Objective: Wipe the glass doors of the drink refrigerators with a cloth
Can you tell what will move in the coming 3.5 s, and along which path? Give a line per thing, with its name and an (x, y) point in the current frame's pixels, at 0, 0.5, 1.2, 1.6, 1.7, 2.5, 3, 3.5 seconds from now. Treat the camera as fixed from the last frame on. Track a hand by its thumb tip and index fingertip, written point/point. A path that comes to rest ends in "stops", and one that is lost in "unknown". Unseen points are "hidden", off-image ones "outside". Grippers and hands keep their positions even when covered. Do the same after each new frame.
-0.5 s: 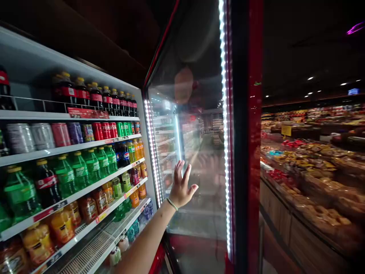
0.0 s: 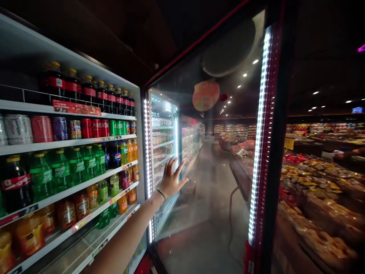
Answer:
red-framed glass fridge door: (202, 167) (197, 159) (182, 142) (180, 135) (178, 134) (169, 135) (170, 136) (172, 140)
small pale wiping cloth: hidden (215, 113) (169, 97) (165, 93) (159, 95) (157, 98) (158, 99) (167, 101)
left hand: (185, 177)/(183, 162) (176, 145)/(173, 133) (173, 133)/(170, 122) (161, 120)/(157, 113) (161, 120)/(158, 113) (159, 122)/(153, 116) stops

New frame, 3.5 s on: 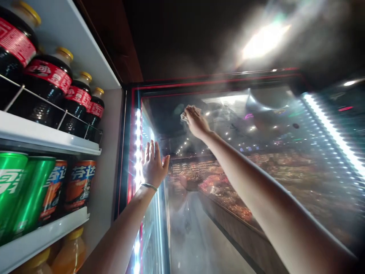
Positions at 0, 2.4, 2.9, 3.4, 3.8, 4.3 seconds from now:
red-framed glass fridge door: (228, 202) (244, 181) (248, 185) (245, 184) (239, 185) (242, 181)
small pale wiping cloth: (188, 115) hidden (251, 107) (250, 111) (251, 125) (254, 121)
left hand: (168, 155)/(156, 141) (217, 144)/(207, 131) (215, 145)/(205, 131) (215, 145)/(205, 131) (216, 145)/(205, 132) (225, 143)/(216, 129)

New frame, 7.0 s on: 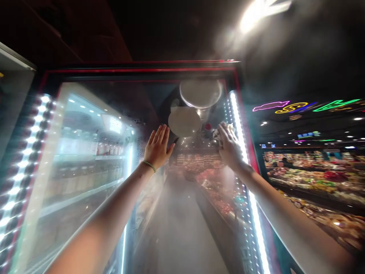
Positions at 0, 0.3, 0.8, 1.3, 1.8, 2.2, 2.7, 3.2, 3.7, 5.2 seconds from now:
red-framed glass fridge door: (151, 186) (161, 188) (144, 189) (99, 189) (103, 189) (118, 191) (132, 187) (139, 191) (133, 192) (142, 195)
small pale wiping cloth: (221, 134) (223, 129) (170, 118) (72, 123) (71, 129) (113, 128) (195, 128) (219, 137) (117, 137) (192, 148)
left hand: (174, 143)/(170, 127) (152, 150)/(153, 135) (100, 159)/(98, 145) (36, 173)/(32, 157) (44, 169)/(43, 153) (93, 166)/(91, 148) (161, 170)/(162, 152) (164, 174)/(165, 155) (89, 178)/(86, 160) (157, 186)/(159, 169)
right hand: (220, 141)/(217, 124) (220, 132)/(219, 118) (165, 124)/(167, 110) (64, 129)/(68, 118) (68, 135)/(63, 123) (114, 134)/(108, 121) (195, 134)/(192, 120) (216, 143)/(216, 128) (114, 144)/(111, 127) (191, 157)/(185, 140)

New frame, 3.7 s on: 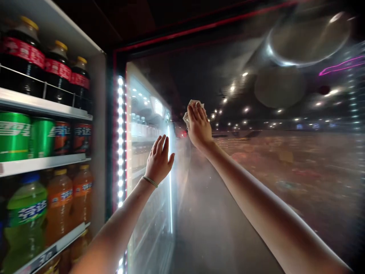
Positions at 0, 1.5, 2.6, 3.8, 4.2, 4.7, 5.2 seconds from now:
red-framed glass fridge door: (225, 167) (234, 171) (209, 174) (224, 178) (241, 183) (244, 180) (214, 173)
small pale wiping cloth: (193, 113) (296, 119) (179, 142) (227, 151) (332, 162) (345, 180) (206, 169)
left hand: (173, 153)/(170, 137) (247, 163)/(250, 145) (151, 170)/(148, 155) (194, 180)/(193, 163) (255, 191)/(257, 171) (239, 198)/(237, 180) (169, 196)/(167, 180)
right hand: (189, 121)/(187, 102) (290, 131)/(288, 109) (174, 151)/(170, 135) (228, 161)/(218, 144) (324, 173)/(323, 149) (327, 189)/(340, 168) (199, 179)/(200, 164)

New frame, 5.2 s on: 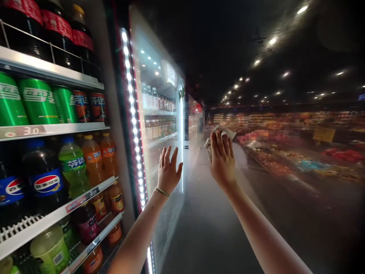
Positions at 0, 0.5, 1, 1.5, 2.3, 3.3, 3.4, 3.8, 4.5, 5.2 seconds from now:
red-framed glass fridge door: (228, 145) (205, 148) (224, 151) (256, 160) (248, 158) (205, 155) (207, 156) (227, 159) (257, 164) (230, 155)
small pale wiping cloth: (220, 140) (146, 144) (183, 147) (298, 169) (321, 186) (147, 161) (151, 161) (205, 167) outside (205, 168)
left hand: (180, 163)/(178, 149) (138, 168)/(132, 154) (165, 169)/(163, 154) (243, 183)/(246, 165) (224, 184)/(225, 167) (132, 181)/(131, 167) (137, 181)/(136, 167) (173, 183)/(173, 169) (249, 198)/(252, 180) (170, 182)/(170, 168)
right hand: (211, 149)/(214, 133) (145, 153)/(139, 144) (181, 158)/(175, 145) (296, 184)/(291, 162) (297, 193)/(319, 177) (146, 170)/(139, 161) (151, 171)/(143, 161) (202, 177)/(199, 165) outside (199, 176)/(200, 164)

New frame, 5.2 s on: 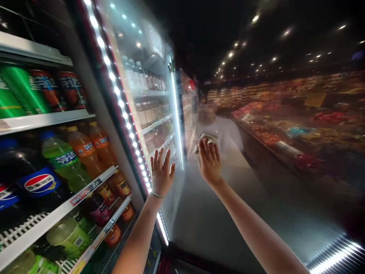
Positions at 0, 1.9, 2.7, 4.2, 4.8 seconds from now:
red-framed glass fridge door: (231, 129) (234, 123) (251, 116) (273, 119) (285, 117)
small pale wiping cloth: (206, 145) hidden (208, 145) outside outside
left hand: (172, 164)/(170, 151) (160, 155)/(156, 141) (188, 149)/(187, 134) (256, 149)/(267, 130) (293, 154)/(312, 133)

